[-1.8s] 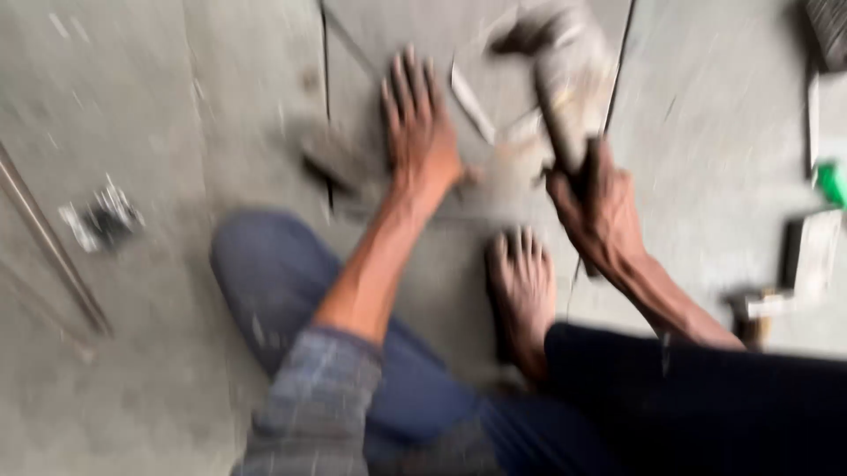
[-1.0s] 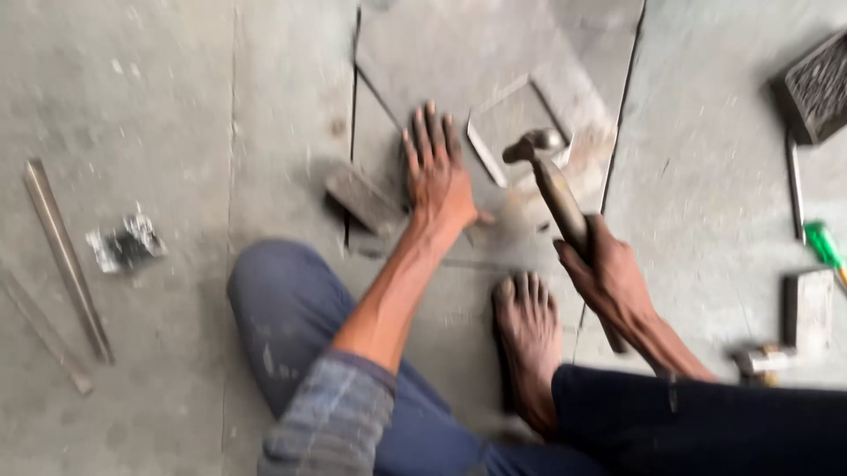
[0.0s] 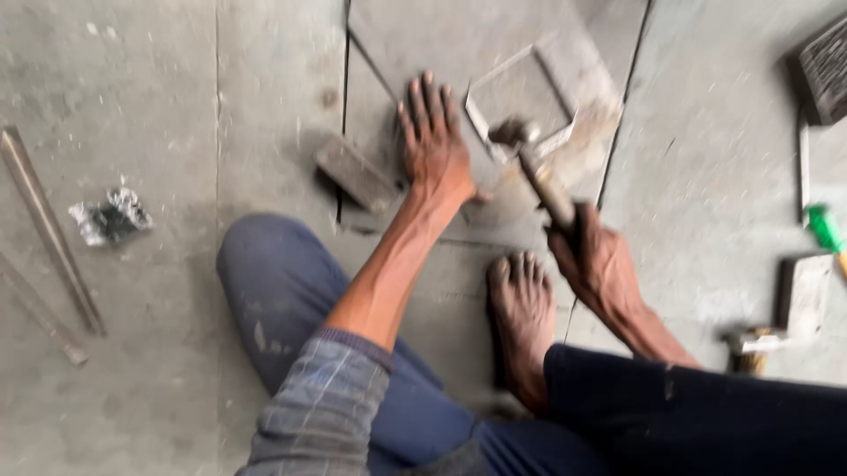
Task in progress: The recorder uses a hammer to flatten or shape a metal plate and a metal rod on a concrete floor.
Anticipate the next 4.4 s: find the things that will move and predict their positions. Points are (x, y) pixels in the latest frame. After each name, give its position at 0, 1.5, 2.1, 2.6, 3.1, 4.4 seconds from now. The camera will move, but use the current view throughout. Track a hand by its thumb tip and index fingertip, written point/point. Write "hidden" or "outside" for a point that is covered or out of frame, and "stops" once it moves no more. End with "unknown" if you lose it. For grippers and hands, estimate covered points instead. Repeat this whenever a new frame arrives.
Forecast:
ball-peen hammer with wooden handle: (551, 193) (515, 141) (516, 157) (513, 146) (549, 212) hidden
left hand: (491, 203)/(442, 91) (487, 216)/(436, 101) (484, 209)/(435, 98) (485, 209)/(433, 95) (493, 206)/(441, 90) (138, 189)/(116, 189)
right hand: (549, 237)/(570, 223) (524, 182)/(541, 141) (531, 200)/(540, 149) (523, 189)/(521, 144) (560, 251)/(567, 212) (504, 265)/(513, 248)

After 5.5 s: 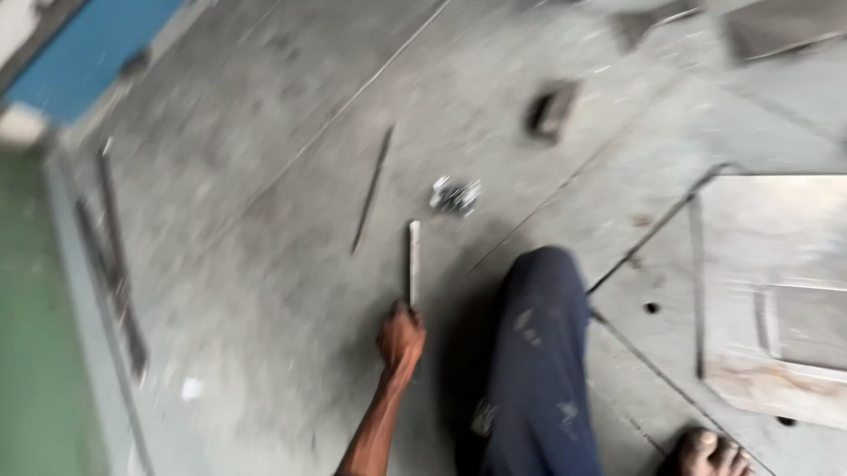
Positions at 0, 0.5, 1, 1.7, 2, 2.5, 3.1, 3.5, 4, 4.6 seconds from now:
ball-peen hammer with wooden handle: hidden hidden hidden (440, 220) (341, 256) (352, 276) (348, 281) (366, 284) (365, 316) (399, 275)
wide flat metal rod: (414, 294) (407, 308) (372, 321) (321, 290) (309, 282) (308, 296) (306, 295) (314, 303) (301, 289) (302, 292)
left hand: (418, 302)/(405, 302) (415, 320)/(399, 316) (378, 329)/(371, 329) (329, 305)/(328, 312) (323, 306)/(324, 309) (319, 310)/(318, 316) (322, 348)/(317, 339) (325, 346)/(322, 340) (331, 373)/(319, 371) (327, 363)/(315, 359)
right hand: (698, 427)/(709, 406) (707, 419)/(735, 408) (719, 373)/(734, 347) (499, 243)/(483, 224) (380, 269)/(372, 262) (399, 291)/(374, 275) (395, 289)/(371, 278) (411, 298)/(389, 288) (416, 314)/(398, 308) (440, 292)/(419, 275)

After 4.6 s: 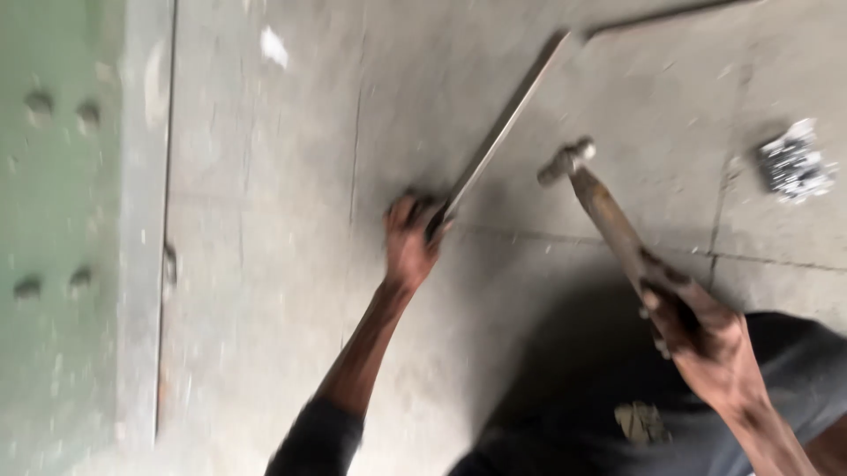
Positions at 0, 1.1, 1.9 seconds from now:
ball-peen hammer with wooden handle: (619, 238) (579, 199) outside
wide flat metal rod: (492, 143) (484, 174) (529, 194)
left hand: (447, 226)/(440, 212) (466, 224)/(460, 233) (508, 230)/(508, 212)
right hand: (646, 301)/(642, 262) (615, 266)/(618, 217) outside

